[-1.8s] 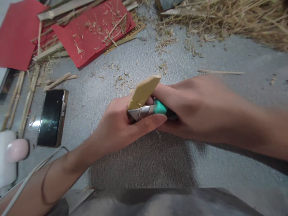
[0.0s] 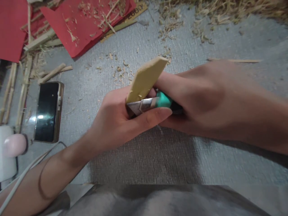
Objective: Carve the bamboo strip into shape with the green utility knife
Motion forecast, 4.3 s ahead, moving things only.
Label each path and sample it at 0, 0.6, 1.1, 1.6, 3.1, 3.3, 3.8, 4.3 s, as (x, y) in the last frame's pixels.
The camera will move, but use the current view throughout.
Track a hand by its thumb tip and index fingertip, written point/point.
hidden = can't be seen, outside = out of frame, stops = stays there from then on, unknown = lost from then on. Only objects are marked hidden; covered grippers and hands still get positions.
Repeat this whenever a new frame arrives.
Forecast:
flat bamboo strip: (145, 80) (145, 80) (146, 78) (145, 80) (142, 91) (144, 93) (140, 87) (145, 95)
green utility knife: (161, 101) (161, 100) (162, 100) (161, 101) (159, 107) (160, 107) (159, 103) (162, 108)
left hand: (176, 109)/(146, 117) (179, 109)/(149, 115) (171, 109)/(147, 117) (174, 110)/(148, 115) (170, 110)/(153, 114) (169, 117)/(157, 112) (174, 110)/(149, 111) (173, 119)/(150, 116)
right hand: (150, 110)/(152, 94) (149, 112)/(156, 97) (152, 110)/(151, 93) (150, 111)/(155, 96) (149, 112)/(150, 98) (150, 113)/(152, 101) (156, 106)/(155, 100) (155, 111)/(156, 103)

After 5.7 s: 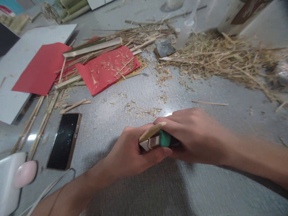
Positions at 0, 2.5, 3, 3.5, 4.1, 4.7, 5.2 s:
flat bamboo strip: (151, 132) (154, 130) (156, 130) (156, 130) (155, 130) (154, 130) (153, 133)
left hand: (172, 153)/(159, 149) (172, 153)/(169, 138) (172, 150)/(171, 134) (175, 150)/(171, 134) (170, 151)/(170, 136) (170, 151)/(167, 138) (173, 150)/(168, 140)

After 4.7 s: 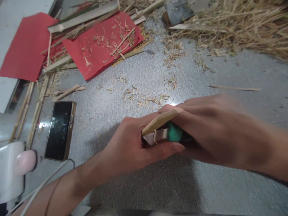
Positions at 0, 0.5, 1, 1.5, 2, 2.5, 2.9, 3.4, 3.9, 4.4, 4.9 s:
flat bamboo strip: (159, 122) (158, 124) (158, 126) (156, 126) (157, 125) (155, 131) (154, 129) (157, 128) (158, 127) stops
left hand: (180, 147)/(177, 131) (184, 146)/(177, 134) (181, 150)/(164, 145) (182, 145)/(168, 142) (177, 143)/(176, 132) (182, 145)/(162, 146) (178, 142)/(162, 145) (176, 144)/(163, 145) (177, 146)/(164, 145) (178, 146)/(169, 143) (176, 146)/(167, 142)
right hand: (164, 143)/(162, 122) (164, 140)/(162, 127) (163, 142)/(164, 126) (164, 140)/(165, 127) (167, 126)/(164, 124) (169, 127)/(166, 126) (167, 126)/(167, 125) (165, 133)/(166, 126) (164, 135)/(165, 126) stops

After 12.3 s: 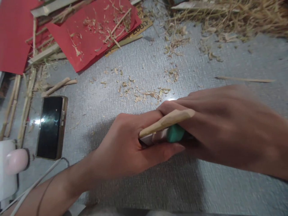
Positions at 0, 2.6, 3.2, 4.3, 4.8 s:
flat bamboo strip: (165, 122) (165, 122) (168, 121) (171, 120) (165, 122)
left hand: (184, 150)/(168, 140) (186, 149)/(162, 145) (184, 147)/(158, 144) stops

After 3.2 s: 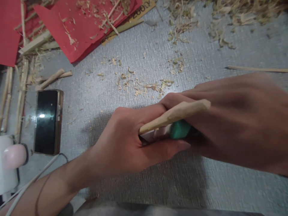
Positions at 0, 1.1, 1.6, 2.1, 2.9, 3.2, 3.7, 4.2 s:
flat bamboo strip: (172, 115) (175, 114) (168, 117) (162, 119) (160, 118) (159, 118) (162, 126) (160, 126)
left hand: (190, 143)/(161, 141) (187, 142)/(161, 139) (186, 143)/(161, 141) (184, 144)/(161, 141) (184, 144)/(164, 140) (182, 144)/(165, 141) (184, 148)/(163, 146) (185, 147)/(161, 147)
right hand: (168, 122)/(160, 113) (165, 125)/(170, 117) (168, 122)/(163, 113) unknown

